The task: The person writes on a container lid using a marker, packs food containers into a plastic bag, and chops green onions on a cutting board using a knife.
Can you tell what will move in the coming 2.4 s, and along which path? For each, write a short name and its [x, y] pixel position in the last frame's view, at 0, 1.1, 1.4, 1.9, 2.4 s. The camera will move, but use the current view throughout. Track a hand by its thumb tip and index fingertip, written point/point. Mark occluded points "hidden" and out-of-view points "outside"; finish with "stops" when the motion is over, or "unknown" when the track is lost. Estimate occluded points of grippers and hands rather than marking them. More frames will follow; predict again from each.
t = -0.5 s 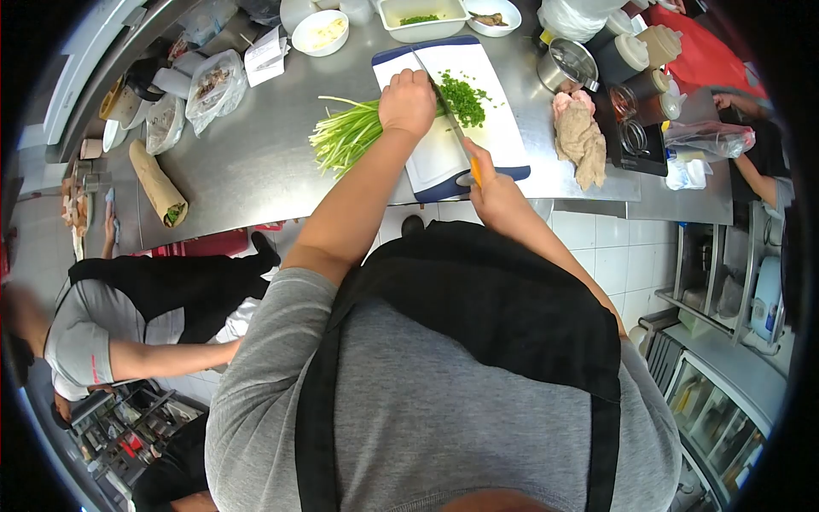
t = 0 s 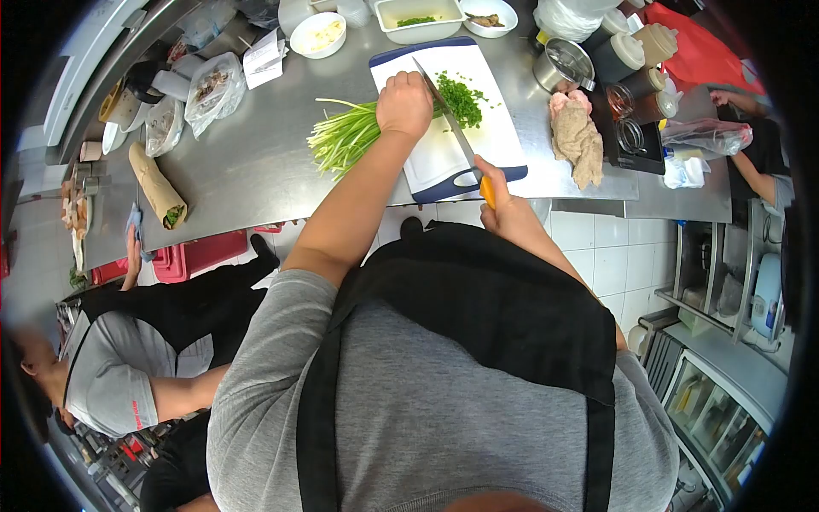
knife with orange handle: [461, 136] [457, 132] [456, 134] [444, 125] [455, 133]
right hand: [488, 210]/[482, 158] [482, 201]/[479, 153] [484, 211]/[478, 158] [465, 181]/[459, 134] [482, 206]/[478, 153]

